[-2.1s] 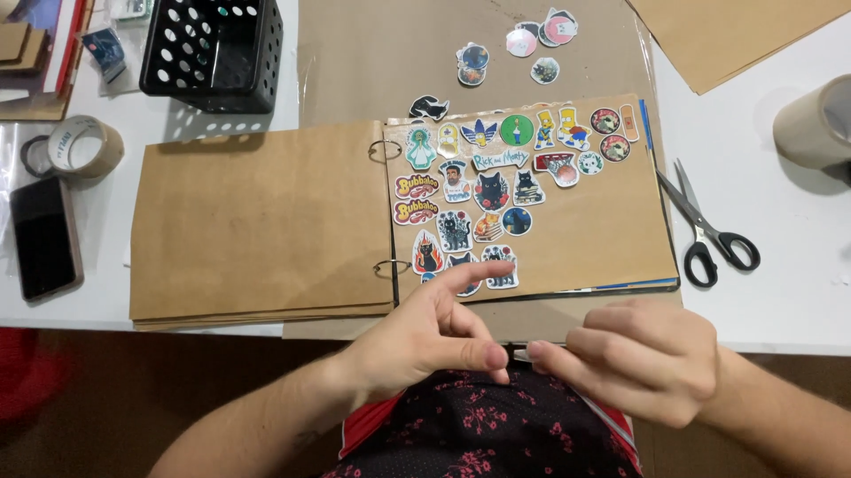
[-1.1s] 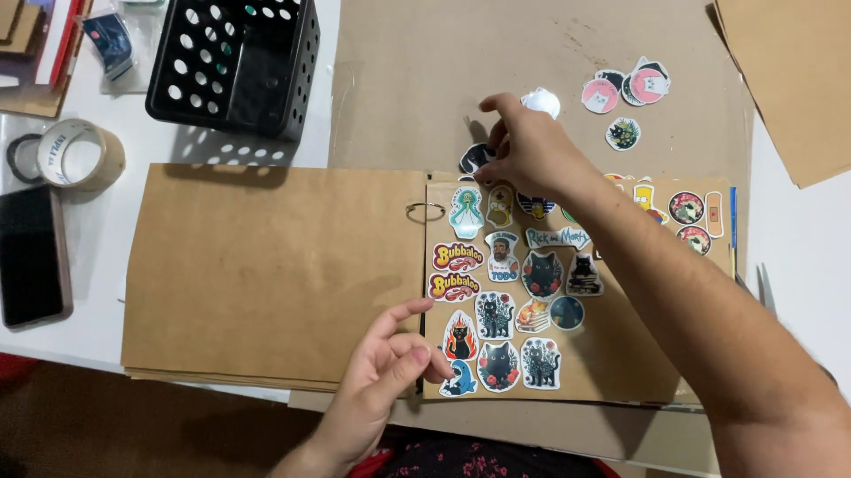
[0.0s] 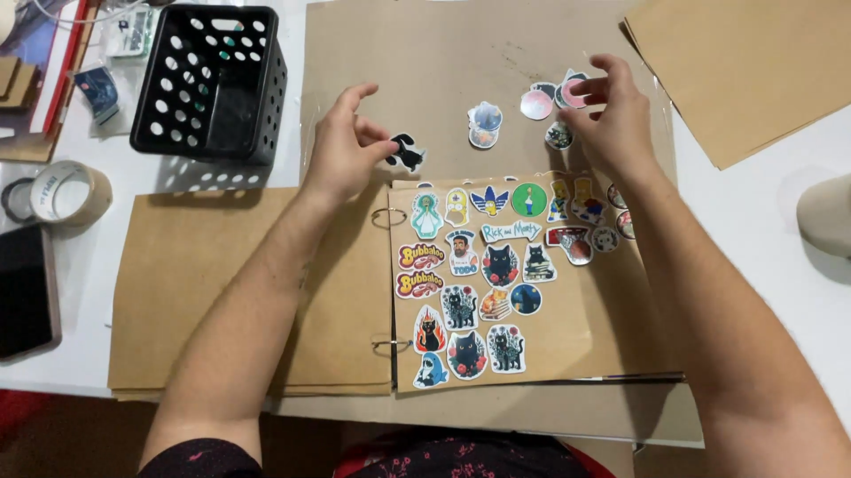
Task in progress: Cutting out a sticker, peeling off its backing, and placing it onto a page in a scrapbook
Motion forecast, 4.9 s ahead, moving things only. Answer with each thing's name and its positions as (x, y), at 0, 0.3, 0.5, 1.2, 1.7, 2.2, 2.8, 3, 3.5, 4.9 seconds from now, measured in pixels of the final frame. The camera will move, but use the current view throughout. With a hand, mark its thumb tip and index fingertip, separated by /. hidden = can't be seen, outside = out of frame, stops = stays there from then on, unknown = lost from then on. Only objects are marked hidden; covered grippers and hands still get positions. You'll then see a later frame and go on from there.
round pink sticker with white cat: (536, 104) (536, 104) (537, 103) (533, 143) (517, 298) (529, 370) (543, 451) (541, 449) (524, 449) (645, 325)
round dark blue sticker: hidden hidden hidden (468, 99) hidden hidden (441, 243) (465, 256) (533, 294) (514, 363)
blue cat sticker: (485, 117) (485, 117) (485, 117) (490, 122) hidden hidden (463, 261) (503, 299) (565, 277) (542, 344)
kitten in teacup sticker: hidden hidden hidden hidden (484, 274) (513, 353) (553, 352) (550, 361) (541, 366) (528, 402)
left hand: (396, 144)/(375, 87) (425, 128)/(415, 67) (494, 147)/(483, 67) (482, 114)/(467, 61) (485, 363)/(488, 354) outside/(497, 398) (458, 253)/(455, 188) (490, 294)/(510, 279) (538, 349)/(545, 265) (530, 413)/(521, 341)
right hand: (562, 112)/(590, 64) (528, 118)/(554, 39) (528, 122)/(548, 55) (539, 138)/(532, 100) (534, 314)/(529, 285) (557, 420)/(518, 351) (556, 441)/(545, 359) (551, 436)/(544, 371) (536, 435)/(531, 370) (538, 411)/(534, 404)

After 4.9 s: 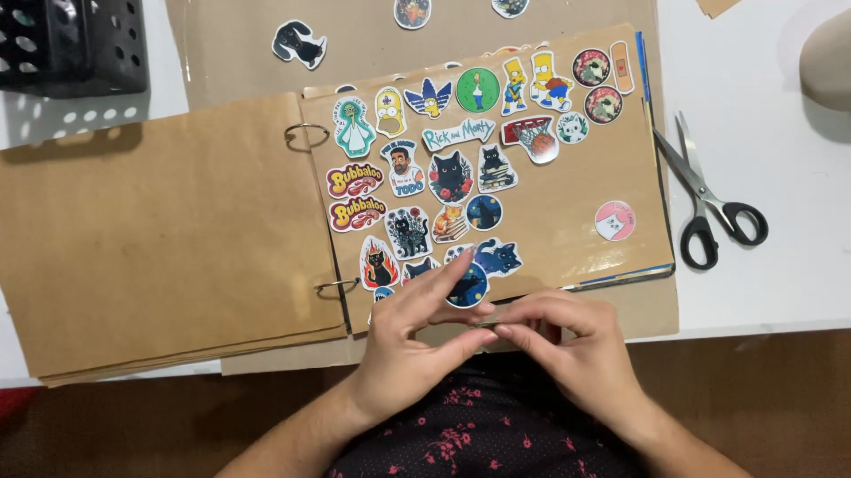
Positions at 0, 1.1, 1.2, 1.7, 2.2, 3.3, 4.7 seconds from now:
round dark blue sticker: (465, 284) (350, 217) (352, 218) (363, 228) (366, 231) (374, 235) hidden
blue cat sticker: (497, 258) (375, 284) (376, 286) (379, 294) (381, 296) (386, 297) (507, 251)
kitten in teacup sticker: (487, 323) (503, 247) (503, 246) (519, 236) (526, 205) (535, 184) (534, 185)
left hand: (490, 334)/(468, 259) (402, 295)/(335, 228) (405, 297)/(338, 228) (409, 305)/(351, 236) (412, 306)/(355, 240) (417, 310)/(363, 242) (449, 314)/(386, 220)
right hand: (500, 329)/(495, 323) (520, 244)/(544, 214) (520, 243)/(544, 214) (539, 232)/(561, 202) (541, 197)/(569, 165) (548, 177)/(588, 142) (518, 255)/(516, 252)

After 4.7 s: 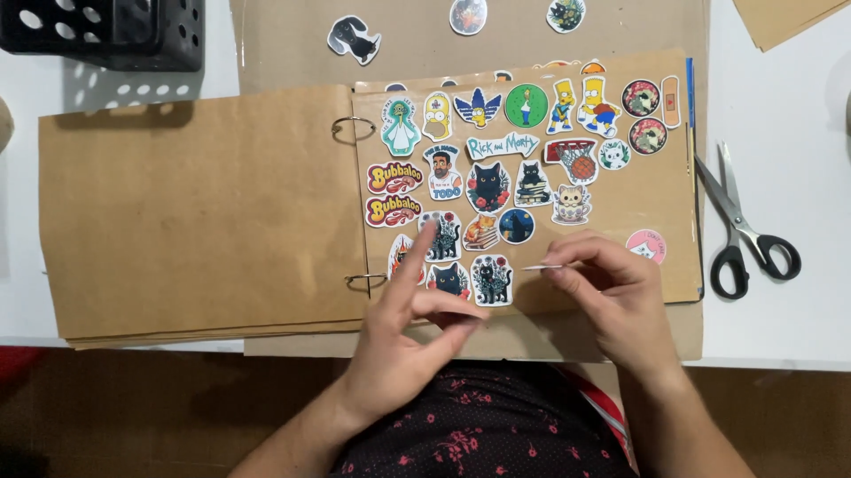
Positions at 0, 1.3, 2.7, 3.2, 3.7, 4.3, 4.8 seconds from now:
blue cat sticker: (543, 267) (550, 249) (560, 257) stops
small piece of clear tape: hidden hidden (559, 385) (555, 416) (556, 396) (547, 384) (534, 386)
left hand: (478, 322)/(429, 223) (493, 277)/(551, 272) (553, 397)/(559, 384) (533, 423)/(544, 437) (549, 407)/(555, 408) (536, 380)/(532, 291) (522, 393)/(533, 324)
right hand: (549, 271)/(548, 268) (561, 272)/(552, 267) (576, 396)/(576, 408) (571, 373)/(550, 361) (560, 373)/(565, 382) (567, 395)/(562, 384) (563, 412)/(556, 387)

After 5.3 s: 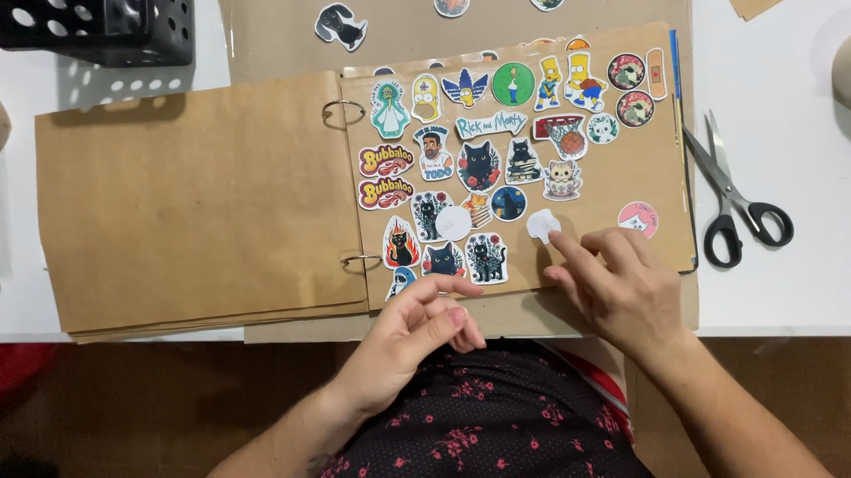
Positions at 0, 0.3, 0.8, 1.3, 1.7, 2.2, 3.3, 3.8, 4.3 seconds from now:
blue cat sticker: (543, 226) (550, 236) (544, 337) (568, 286) (604, 170) (601, 170) (591, 154) stops
small strip of clear tape: hidden hidden hidden hidden hidden hidden hidden (756, 343) (692, 400)
left hand: (463, 313)/(482, 296) (482, 328)/(483, 302) (524, 342)/(531, 332) (554, 311)/(529, 285) (550, 296)/(529, 294) (545, 290)/(524, 292) (512, 371)/(502, 372) (503, 369)/(494, 380) (523, 381)/(524, 369)
right hand: (547, 268)/(552, 231) (548, 269)/(554, 246) (570, 363)/(564, 345) (607, 296)/(593, 293) (625, 161)/(640, 127) (619, 164)/(639, 131) outside (769, 360)/(745, 350) (701, 407)/(697, 413)

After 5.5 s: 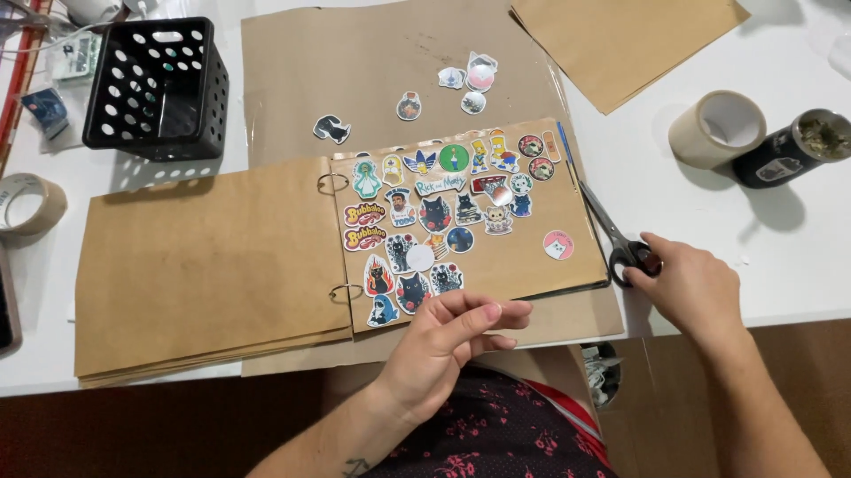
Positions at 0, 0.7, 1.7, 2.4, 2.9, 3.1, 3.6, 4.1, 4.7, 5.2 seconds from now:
black-handled scissors: (617, 239) (570, 403) (589, 358) (597, 344) (654, 235) (645, 230) stops
small strip of clear tape: (524, 319) (541, 313) (517, 289) (534, 290) (509, 295) (501, 298) (489, 308) (443, 328) (430, 364) (419, 344)
left hand: (497, 310)/(509, 313) (508, 301)/(512, 304) (501, 305)/(466, 229) (535, 292)/(502, 210) (501, 296)/(493, 281) (492, 305)/(451, 233) (482, 312)/(451, 256) (363, 358)/(344, 349) (410, 364)/outside (416, 353)/(316, 272)
right hand: (630, 273)/(640, 253) (549, 455)/(550, 411) (572, 399)/(584, 351) (607, 356)/(619, 322) (645, 273)/(681, 251) (664, 246)/(664, 243) (499, 314)/(497, 309) (451, 327)/(452, 335) (427, 341)/(435, 353) (428, 342)/(433, 345)

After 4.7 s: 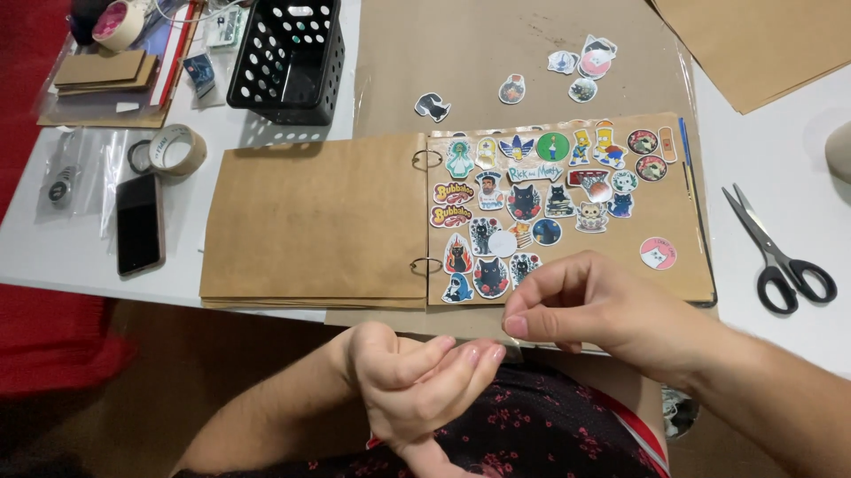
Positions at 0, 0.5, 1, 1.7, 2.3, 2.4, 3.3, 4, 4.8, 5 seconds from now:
round dark blue sticker: (501, 243) (501, 243) (501, 243) (498, 243) (527, 298) (530, 302) hidden (654, 204) stops
small strip of clear tape: (508, 345) (501, 323) (504, 325) hidden hidden hidden hidden hidden hidden hidden
left hand: (490, 341)/(485, 463) (494, 332)/(417, 237) (499, 329)/(483, 235) (383, 277)/(393, 239) (477, 290)/(448, 224) (507, 298)/(484, 227) (548, 321)/(558, 300) (558, 269)/(539, 219) (552, 268)/(530, 222) (550, 269)/(530, 223)
right hand: (506, 324)/(512, 337) (510, 323)/(514, 328) (515, 345)/(512, 329) (498, 295)/(508, 247) (545, 302)/(539, 313) (552, 310)/(541, 315) (561, 322)/(561, 316) (673, 206)/(692, 194) (667, 210)/(689, 205) (665, 208)/(674, 208)

